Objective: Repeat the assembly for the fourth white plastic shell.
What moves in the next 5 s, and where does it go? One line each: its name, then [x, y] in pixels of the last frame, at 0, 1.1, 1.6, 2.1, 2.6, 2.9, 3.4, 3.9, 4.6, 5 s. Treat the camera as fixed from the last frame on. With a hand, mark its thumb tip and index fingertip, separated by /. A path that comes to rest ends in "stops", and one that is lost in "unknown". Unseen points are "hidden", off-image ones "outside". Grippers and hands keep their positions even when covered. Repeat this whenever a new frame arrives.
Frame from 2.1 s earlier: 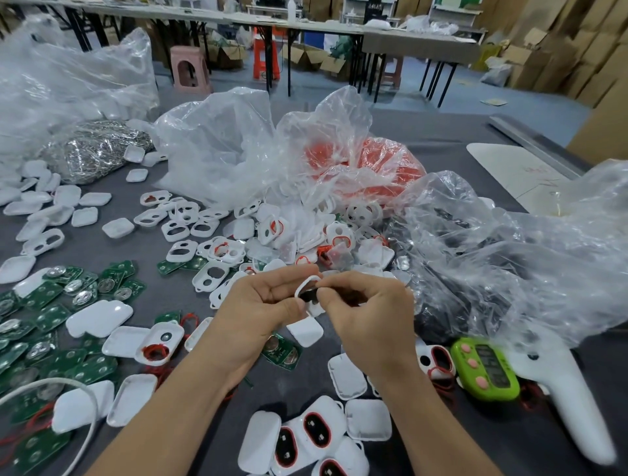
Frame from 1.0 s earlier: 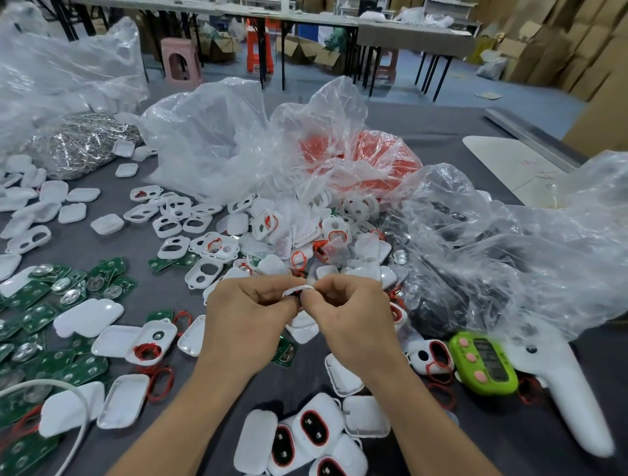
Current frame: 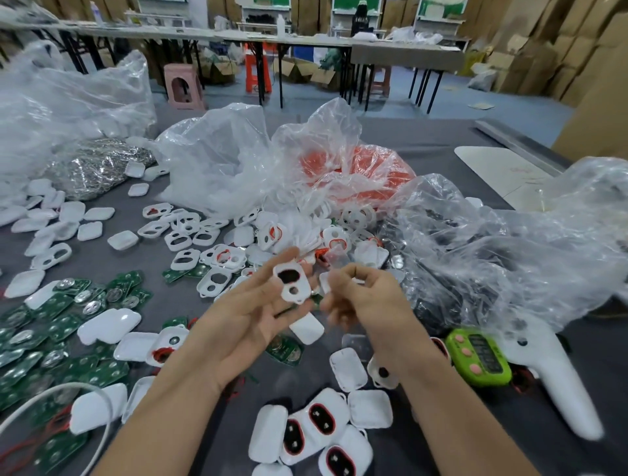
white plastic front shell: [291, 282] [239, 256] [260, 258] [251, 257] [266, 261] [313, 294] [295, 281] [287, 276] [296, 282] [301, 282]
black oval lens: [289, 276] [235, 251] [258, 253] [248, 250] [264, 255] [312, 286] [294, 274] [285, 269] [293, 275] [298, 275]
white shell with loose red ring: hidden hidden hidden [384, 316] [384, 316] [366, 316] [315, 346] stops
left hand: [287, 281]/[298, 253] [230, 256]/[242, 231] [252, 253]/[268, 233] [241, 251]/[257, 230] [259, 258]/[275, 238] [309, 289]/[324, 271] [289, 277]/[307, 259] [280, 272]/[298, 252] [289, 280]/[306, 260] [294, 280]/[311, 261]
right hand: [321, 275]/[330, 288] [301, 293]/[302, 290] [360, 309]/[333, 290] [296, 305]/[289, 301] [399, 295]/[393, 299] [378, 313]/[382, 311] [338, 281]/[324, 281] [380, 247]/[372, 247] [372, 248]/[373, 251] [374, 270]/[370, 265]

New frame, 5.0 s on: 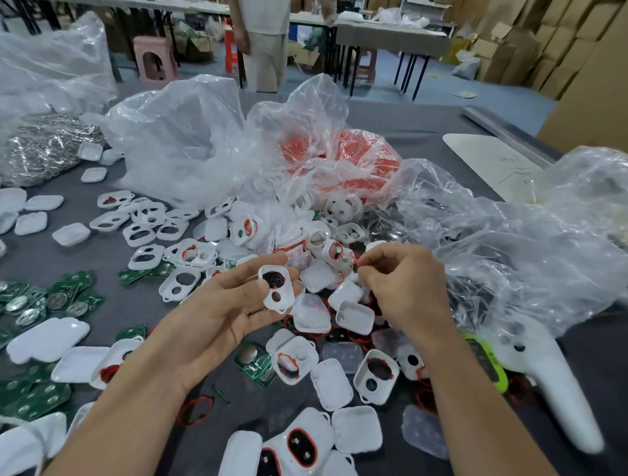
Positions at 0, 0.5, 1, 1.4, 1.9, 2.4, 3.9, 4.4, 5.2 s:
white plastic front shell: [277, 288] [273, 285] [276, 289] [276, 288] [279, 287] [279, 281] [255, 265] [246, 262] [274, 283]
black oval lens: [274, 279] [270, 277] [274, 280] [272, 280] [276, 280] [274, 276] [250, 258] [242, 255] [272, 274]
small white button: hidden hidden [329, 259] [316, 269] [287, 293] [284, 292] [261, 274] [252, 271] [276, 293]
translucent plastic insert: hidden hidden hidden hidden hidden hidden hidden [332, 301] [308, 269]
left hand: [269, 285]/[289, 263] [264, 283]/[286, 260] [270, 286]/[287, 260] [271, 286]/[287, 262] [279, 298]/[290, 260] [286, 298]/[289, 253] [249, 271]/[261, 235] [239, 266]/[251, 233] [266, 279]/[286, 254]
right hand: [360, 270]/[356, 265] [354, 275]/[347, 271] [324, 269]/[332, 261] [310, 275]/[316, 263] [288, 288]/[288, 285] [284, 287]/[291, 280] [332, 274]/[327, 271] [329, 280]/[320, 281] [315, 265]/[317, 270]

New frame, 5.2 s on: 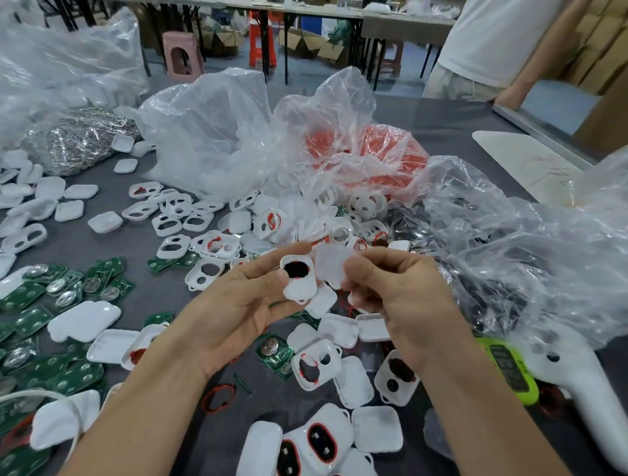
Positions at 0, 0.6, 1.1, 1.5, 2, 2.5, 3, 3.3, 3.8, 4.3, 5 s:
white plastic front shell: [298, 278] [309, 288] [310, 293] [312, 295] [301, 285] [303, 292] [300, 276] [286, 264] [287, 274] [284, 268] [296, 282]
black oval lens: [296, 269] [308, 279] hidden hidden hidden hidden hidden hidden hidden hidden hidden
translucent plastic insert: [334, 265] [331, 287] [317, 291] [313, 293] [301, 282] [303, 288] [300, 274] [285, 262] [287, 272] [283, 266] [296, 280]
left hand: [291, 274]/[311, 249] [301, 276]/[324, 255] [305, 277]/[326, 258] [316, 288]/[332, 264] [299, 294]/[316, 263] [299, 287]/[316, 269] [291, 264]/[315, 256] [273, 258]/[298, 242] [275, 269]/[297, 252] [271, 263]/[289, 245] [285, 273]/[307, 258]
right hand: [342, 261]/[343, 266] [339, 271]/[341, 273] [330, 275]/[328, 269] [312, 277]/[317, 273] [306, 279]/[318, 289] [311, 287]/[316, 298] [312, 267]/[319, 290] [381, 276]/[382, 282] [419, 309]/[392, 310] [369, 336]/[369, 335] [444, 265]/[435, 254]

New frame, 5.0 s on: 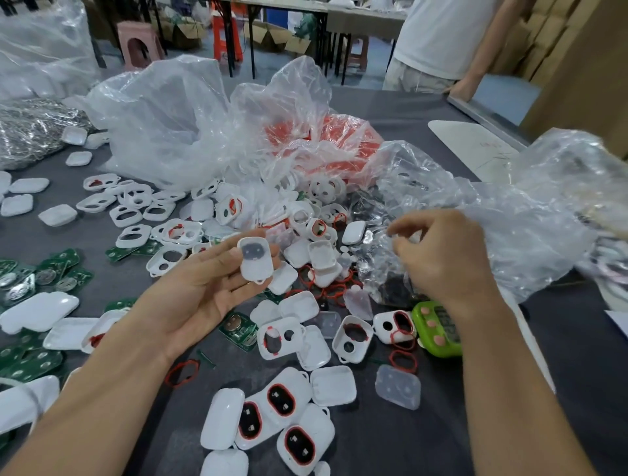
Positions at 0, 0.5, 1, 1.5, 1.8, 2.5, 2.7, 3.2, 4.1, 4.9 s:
white plastic front shell: [255, 259] [241, 251] [194, 230] [169, 228] [196, 235] [247, 250] [252, 255] [257, 267] [260, 265] [254, 258]
translucent plastic insert: [255, 257] [240, 249] [192, 228] [168, 226] [196, 233] [246, 247] [251, 253] hidden hidden hidden
green circuit board with coin cell: hidden hidden hidden hidden [264, 270] [281, 247] [268, 246] [264, 262] [260, 263] [255, 255]
left hand: [243, 251]/[264, 236] [230, 244]/[251, 230] [177, 225]/[204, 214] [151, 221]/[179, 207] [180, 227]/[206, 216] [239, 244]/[256, 226] [241, 248]/[264, 232] [251, 253]/[272, 245] [250, 253]/[275, 246] [245, 249]/[268, 235]
right hand: [392, 238]/[383, 228] [301, 267]/[294, 232] [329, 232]/[331, 215] [253, 280]/[231, 262] [261, 281]/[249, 273] [279, 235]/[279, 232] [274, 234]/[276, 234] [267, 247]/[268, 247] [256, 248]/[258, 241] [254, 267]/[257, 249]

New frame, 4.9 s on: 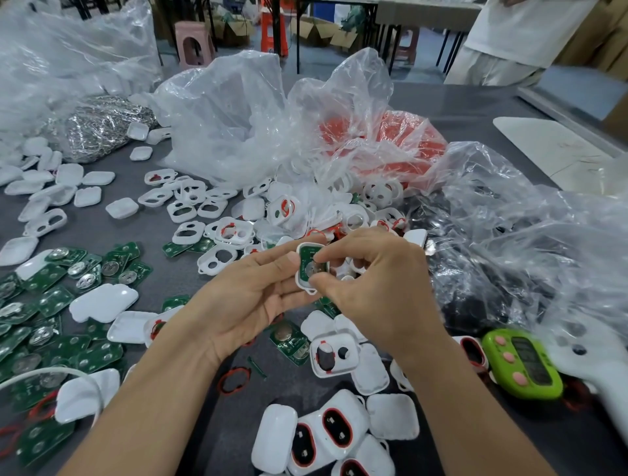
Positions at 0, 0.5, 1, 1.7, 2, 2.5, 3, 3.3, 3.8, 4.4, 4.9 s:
white plastic front shell: [310, 267] [310, 266] [312, 266] [312, 266] [314, 268] [305, 273] [313, 279] stops
green circuit board with coin cell: [311, 264] [311, 263] [313, 263] [313, 264] [315, 264] [305, 268] [313, 276] [310, 280] [305, 276] [307, 280] [309, 281]
left hand: [301, 256]/[325, 242] [300, 257]/[323, 242] [300, 257]/[323, 242] [300, 259]/[324, 242] [302, 261]/[325, 245] [308, 279]/[324, 250] [318, 282]/[334, 254] [316, 291]/[333, 258] [316, 290]/[329, 257] [309, 284]/[331, 259] [303, 278]/[326, 260]
right hand: [309, 276]/[315, 258] [311, 273]/[316, 260] [314, 272]/[316, 263] [316, 273]/[321, 264] [316, 275]/[318, 265] [316, 268]/[307, 259] [321, 261]/[315, 254] [316, 263]/[313, 258] stops

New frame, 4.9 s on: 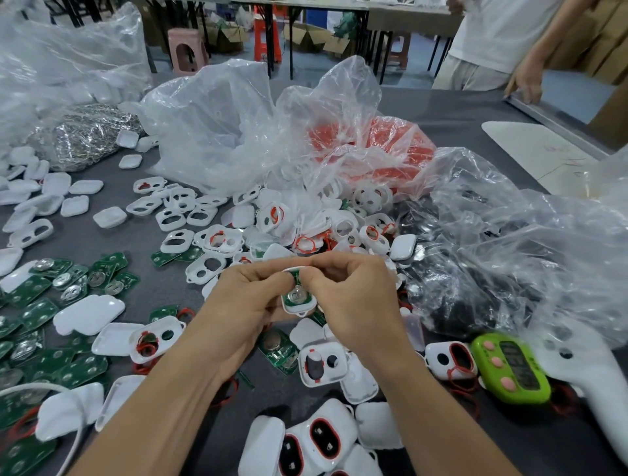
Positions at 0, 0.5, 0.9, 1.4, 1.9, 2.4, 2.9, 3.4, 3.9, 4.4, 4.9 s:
white plastic front shell: [298, 291] [292, 284] [293, 283] [278, 275] [277, 275] [281, 279] [283, 280] [281, 280] [283, 276] [298, 275] [304, 279]
green circuit board with coin cell: [298, 290] [293, 281] [294, 280] [278, 274] [276, 274] [281, 278] [283, 279] [281, 279] [282, 275] [288, 266] hidden
white plastic back cover: hidden hidden hidden [331, 303] [330, 287] [311, 281] [350, 279] [349, 295] [347, 288] [305, 277] [308, 276]
left hand: [293, 286]/[315, 268] [295, 276]/[314, 263] [294, 276]/[313, 262] [274, 265]/[287, 255] [272, 267]/[282, 254] [282, 269]/[295, 257] [283, 272]/[299, 259] [286, 275]/[298, 260] [270, 261]/[289, 256] [273, 254]/[305, 254] [300, 272]/[314, 252]
right hand: [302, 269]/[295, 268] [297, 284]/[284, 263] [298, 288]/[285, 261] [372, 276]/[364, 269] [341, 287]/[333, 288] [318, 284]/[317, 277] [355, 282]/[341, 257] [350, 297]/[325, 281] [332, 296]/[350, 275] [294, 284]/[296, 259] [293, 278]/[306, 260]

